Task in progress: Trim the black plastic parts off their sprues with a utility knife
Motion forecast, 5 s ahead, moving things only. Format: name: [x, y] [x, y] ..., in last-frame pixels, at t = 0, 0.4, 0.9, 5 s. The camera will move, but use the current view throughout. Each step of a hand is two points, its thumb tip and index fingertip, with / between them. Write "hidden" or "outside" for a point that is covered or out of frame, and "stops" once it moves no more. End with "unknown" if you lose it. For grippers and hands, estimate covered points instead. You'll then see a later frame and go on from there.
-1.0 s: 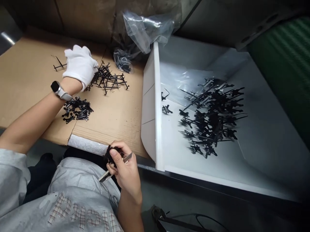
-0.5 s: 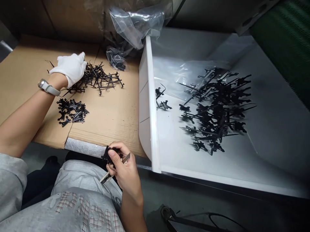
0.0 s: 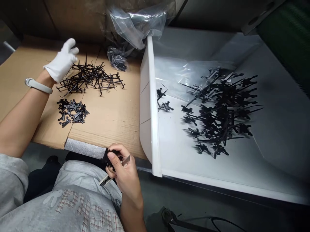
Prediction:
bunch of small black plastic parts: [110, 157] [109, 159] [103, 161] hidden

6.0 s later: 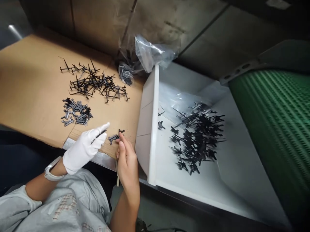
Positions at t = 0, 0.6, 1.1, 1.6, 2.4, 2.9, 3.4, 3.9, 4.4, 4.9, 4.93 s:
metal utility knife: [119, 164] [118, 165] [120, 143] [118, 160] [115, 163] [114, 162] [114, 167] [114, 169] [114, 166] stops
small black plastic part: [99, 135] [104, 139] [103, 143] [103, 148] [108, 149] [107, 156] [107, 164] stops
left hand: [105, 134]/[108, 124] [108, 140]/[114, 137] [107, 144]/[111, 140] [112, 153]/[104, 153] [110, 133]/[108, 146] unknown
right hand: [120, 140]/[116, 132] [127, 147]/[128, 135] [130, 135]/[118, 124] [108, 149]/[107, 154] [112, 162]/[107, 149] [108, 165]/[112, 145] [106, 172]/[110, 154] [109, 171]/[112, 155] [107, 167]/[110, 156] stops

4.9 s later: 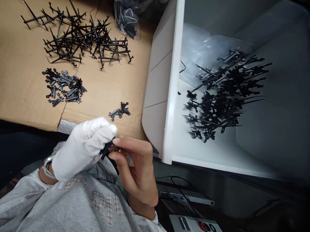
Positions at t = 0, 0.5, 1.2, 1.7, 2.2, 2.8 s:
right hand: [108, 154]/[108, 140] [107, 152]/[109, 139] [106, 153]/[111, 140] [108, 153]/[113, 141] [110, 154]/[115, 139] [110, 152]/[116, 143]

